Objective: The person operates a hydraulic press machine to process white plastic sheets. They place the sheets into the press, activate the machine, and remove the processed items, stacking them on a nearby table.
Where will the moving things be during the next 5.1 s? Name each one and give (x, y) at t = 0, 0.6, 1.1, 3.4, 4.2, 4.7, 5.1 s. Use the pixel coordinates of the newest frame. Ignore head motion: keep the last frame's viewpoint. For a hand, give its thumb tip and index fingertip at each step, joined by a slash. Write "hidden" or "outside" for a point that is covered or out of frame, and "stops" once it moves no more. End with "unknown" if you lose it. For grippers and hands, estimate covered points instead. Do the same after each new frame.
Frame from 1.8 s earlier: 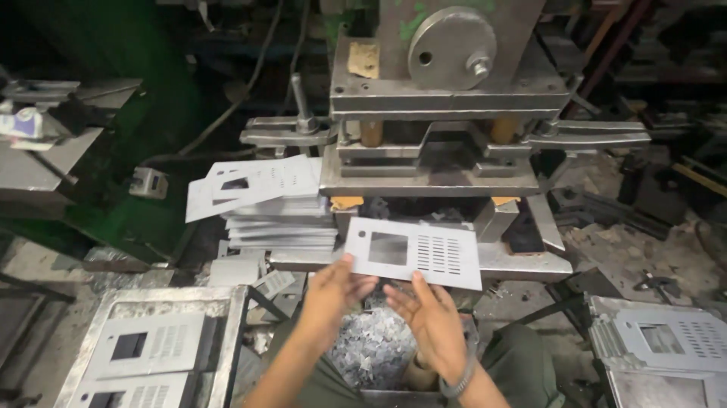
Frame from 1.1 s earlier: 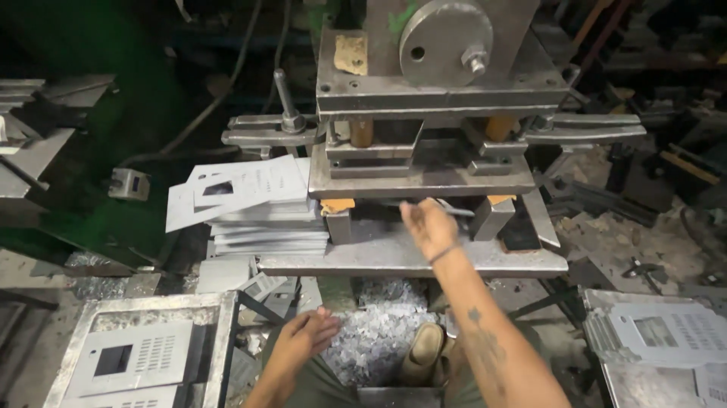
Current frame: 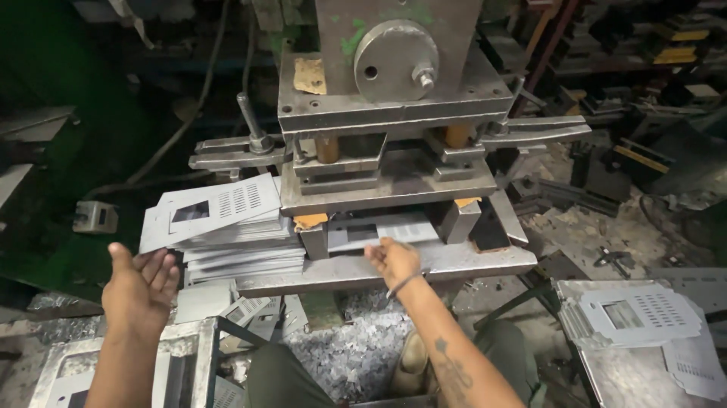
white slotted sheet with window: (383, 231) (408, 202) (404, 182) hidden hidden (397, 245) (389, 245)
white slotted sheet with window: (220, 205) (220, 205) (217, 199) (224, 202) (228, 205) (162, 241) (362, 217)
left hand: (114, 249)/(155, 252) (156, 244)/(166, 244) (192, 213)/(157, 200) (433, 318)/(445, 326) (162, 250)/(172, 251) (88, 309)/(105, 299) (285, 244)/(301, 242)
right hand: (386, 241)/(382, 242) (414, 210)/(408, 215) (407, 174)/(402, 182) (406, 166)/(400, 164) (402, 157)/(397, 159) (417, 271)/(409, 276) (402, 263)/(390, 266)

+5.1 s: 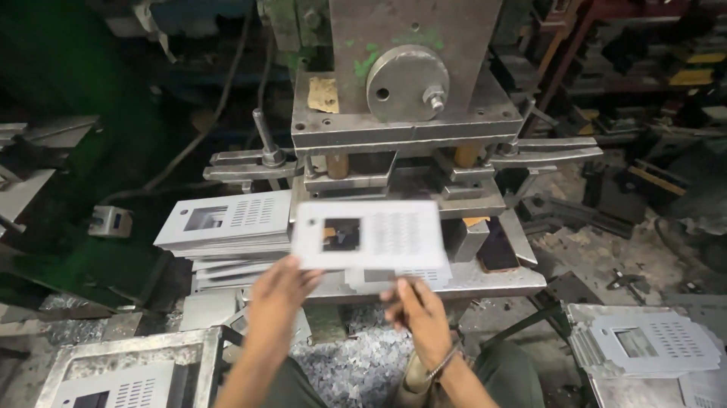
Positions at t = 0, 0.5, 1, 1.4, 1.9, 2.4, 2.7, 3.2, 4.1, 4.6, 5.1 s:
white slotted sheet with window: (367, 235) (403, 207) hidden hidden hidden hidden hidden (412, 221) (393, 268) stops
white slotted sheet with window: (225, 216) (225, 216) (225, 216) (225, 216) (222, 212) (198, 218) (189, 236) (175, 265) (402, 188) hidden hidden
left hand: (290, 260)/(305, 258) (331, 219)/(348, 224) (333, 243)/(348, 244) (210, 276)/(220, 276) (164, 226)/(159, 234) (135, 244)/(142, 248) (125, 282)/(135, 280) (118, 322)/(133, 314) (338, 219)/(352, 217) (226, 260)/(235, 257) (143, 241)/(134, 243)
right hand: (405, 283)/(393, 286) (420, 232)/(405, 235) (413, 177)/(408, 171) (414, 180)/(411, 174) (410, 183)/(407, 177) (411, 183)/(408, 176) (414, 182)/(408, 175) (434, 249)/(426, 256) (404, 194)/(395, 197) (418, 181)/(412, 177) (409, 184)/(407, 181)

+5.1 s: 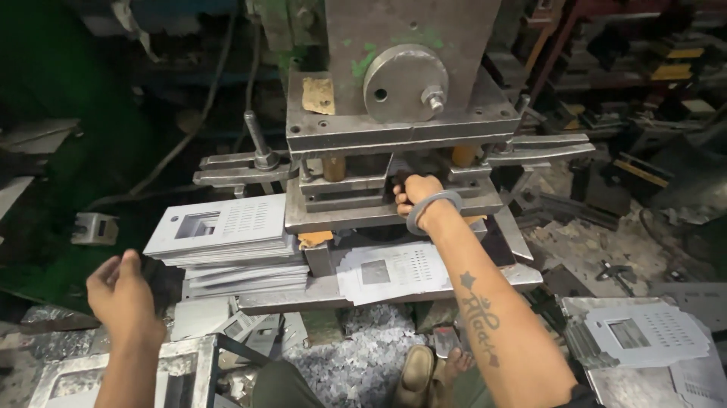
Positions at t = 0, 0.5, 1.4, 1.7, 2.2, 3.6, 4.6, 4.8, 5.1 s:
white slotted sheet with window: hidden hidden (396, 219) (397, 267) (389, 289) (389, 289) (389, 289) (389, 289) hidden
white slotted sheet with window: (218, 224) (212, 223) (180, 245) (198, 259) (381, 247) hidden (394, 192) (411, 251) (418, 279)
left hand: (133, 252)/(124, 254) (147, 240)/(149, 248) (115, 261)/(122, 264) (119, 277)/(132, 278) (299, 255)/(316, 255) (254, 237)/(213, 215) (257, 243)/(208, 210) (225, 254)/(213, 214) (209, 259)/(215, 232)
right hand: (405, 185)/(402, 183) (403, 182)/(400, 185) (419, 224)/(411, 228) (422, 285)/(413, 291) (401, 283)/(391, 278) (406, 185)/(402, 185) (414, 197)/(409, 200) (431, 265)/(425, 271) (417, 296)/(409, 306)

